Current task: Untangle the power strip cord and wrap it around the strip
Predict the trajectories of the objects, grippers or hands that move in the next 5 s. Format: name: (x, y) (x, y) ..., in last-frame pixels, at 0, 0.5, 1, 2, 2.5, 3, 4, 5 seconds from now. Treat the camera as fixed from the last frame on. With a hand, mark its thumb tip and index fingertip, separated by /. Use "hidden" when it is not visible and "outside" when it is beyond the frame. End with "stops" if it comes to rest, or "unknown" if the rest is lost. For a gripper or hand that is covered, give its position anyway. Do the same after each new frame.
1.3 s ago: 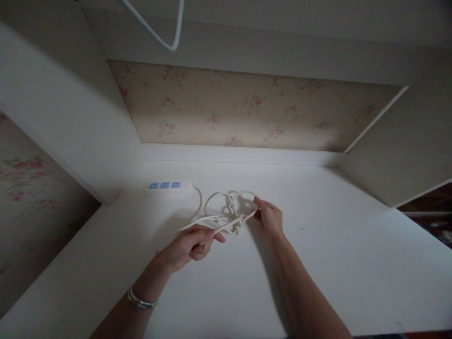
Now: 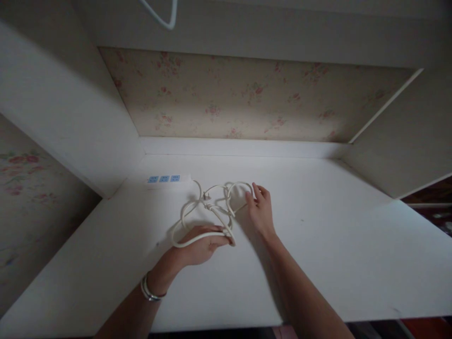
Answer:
left hand: (226, 242)/(237, 245) (217, 235)/(232, 236) (206, 221)/(213, 220) (219, 218)/(218, 209) (209, 206)/(205, 198) (219, 222)/(227, 214) (204, 202)/(215, 209) (221, 215)/(221, 208)
right hand: (249, 194)/(250, 185) (232, 204)/(229, 194) (237, 208)/(235, 206) (215, 225)/(231, 193) (214, 255)/(200, 238) (231, 217)/(222, 198) (299, 187)/(291, 193) (239, 202)/(234, 210)

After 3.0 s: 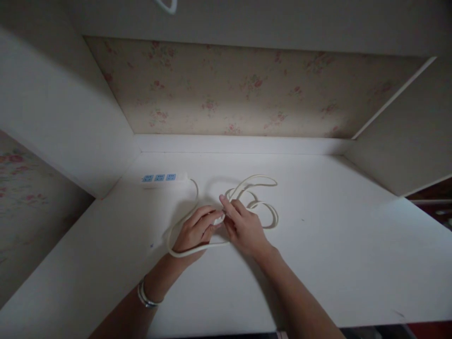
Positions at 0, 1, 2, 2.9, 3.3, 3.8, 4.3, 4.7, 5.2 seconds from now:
left hand: (215, 222)/(223, 214) (199, 202)/(211, 209) (217, 215)/(218, 208) (213, 215)/(213, 204) (212, 218)/(215, 212) (215, 212)/(218, 201) (220, 219)/(227, 218) (215, 216)/(221, 226) (220, 218)/(215, 231)
right hand: (227, 217)/(218, 197) (300, 185)/(292, 191) (236, 202)/(231, 209) (229, 233)/(225, 248) (228, 219)/(223, 232) (230, 207)/(233, 214) (243, 205)/(234, 194) (242, 209)/(246, 213) (250, 195)/(254, 200)

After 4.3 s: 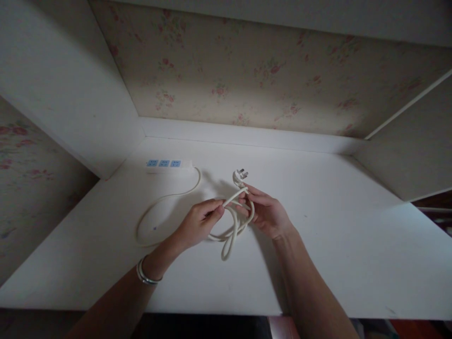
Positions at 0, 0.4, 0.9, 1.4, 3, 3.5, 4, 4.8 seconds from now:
left hand: (225, 208)/(231, 207) (219, 205)/(224, 215) (225, 207)/(218, 219) (208, 192)/(205, 204) (146, 170)/(144, 182) (156, 176)/(157, 182) (209, 178)/(209, 174) (220, 197)/(222, 203)
right hand: (249, 196)/(240, 185) (247, 200)/(251, 204) (256, 186)/(259, 192) (331, 190)/(320, 188) unknown

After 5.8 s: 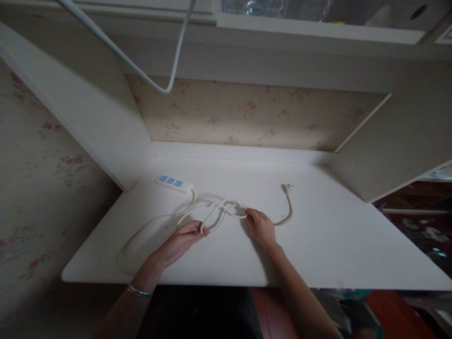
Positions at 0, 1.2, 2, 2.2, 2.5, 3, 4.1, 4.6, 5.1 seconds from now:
white power strip with cord: (174, 183) (174, 183) (173, 183) (173, 184) (173, 183) (169, 185) (165, 190) (151, 202) (150, 200)
left hand: (201, 236)/(206, 235) (214, 191)/(213, 193) (232, 214)/(231, 210) (235, 212)/(235, 213) (220, 196)/(221, 198) (235, 176)/(237, 183) (173, 195)/(173, 187) (168, 199)/(162, 193) (174, 255)/(174, 251)
right hand: (249, 215)/(245, 211) (257, 214)/(253, 210) (262, 206)/(258, 203) (267, 206)/(264, 202) (273, 205)/(270, 202) (219, 207)/(216, 209) (307, 208)/(307, 203) (302, 215)/(307, 207) (274, 253)/(270, 240)

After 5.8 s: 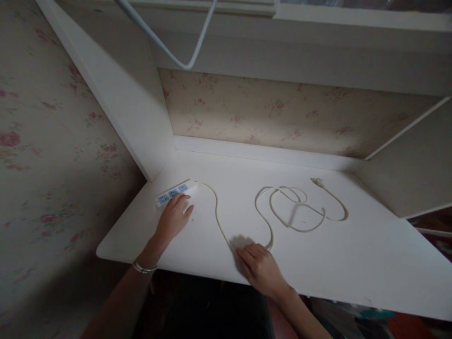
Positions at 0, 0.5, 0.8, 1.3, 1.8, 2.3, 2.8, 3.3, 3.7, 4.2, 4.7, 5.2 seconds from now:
white power strip with cord: (177, 193) (181, 194) (189, 206) (208, 215) (222, 250) (216, 227) (232, 248) (237, 278) (217, 205) (242, 248) (230, 224) (238, 221)
left hand: (193, 207)/(193, 201) (189, 200)/(184, 192) (196, 212)/(191, 202) (212, 220)/(212, 203) (221, 255)/(232, 240) (217, 234)/(221, 213) (228, 255)/(239, 237) (239, 289)/(253, 260) (220, 210)/(221, 192) (240, 256)/(250, 238) (232, 232)/(236, 208) (234, 229)/(240, 215)
right hand: (243, 259)/(236, 254) (254, 237)/(249, 226) (230, 208)/(230, 191) (214, 235)/(212, 230) (235, 239)/(241, 233) (240, 234)/(241, 235) (246, 233)/(260, 246) (242, 211)/(248, 225) (244, 234)/(249, 240) (254, 207)/(266, 224) (245, 220)/(250, 231) (250, 228)/(266, 232)

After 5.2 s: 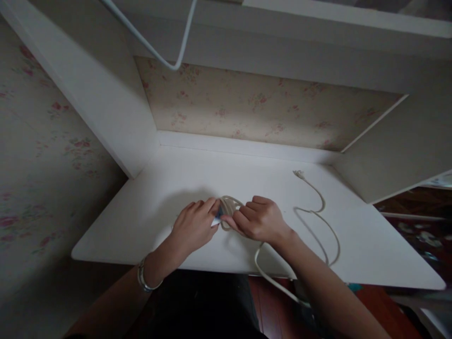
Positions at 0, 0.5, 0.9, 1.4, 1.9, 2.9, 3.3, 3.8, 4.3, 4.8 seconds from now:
white power strip with cord: (217, 213) (222, 259) (210, 224) (212, 206) (218, 231) (221, 233) (216, 213) (217, 217) (236, 272) (205, 199)
left hand: (215, 221)/(220, 208) (221, 268)/(231, 246) (211, 232)/(214, 210) (211, 209)/(211, 198) (217, 237)/(221, 226) (217, 239)/(222, 220) (215, 217)/(214, 203) (212, 227)/(217, 211) (236, 290)/(241, 259) (208, 206)/(202, 195)
right hand: (227, 218)/(243, 221) (222, 193)/(229, 202) (218, 218)/(217, 221) (238, 248)/(237, 241) (233, 225)/(237, 219) unknown

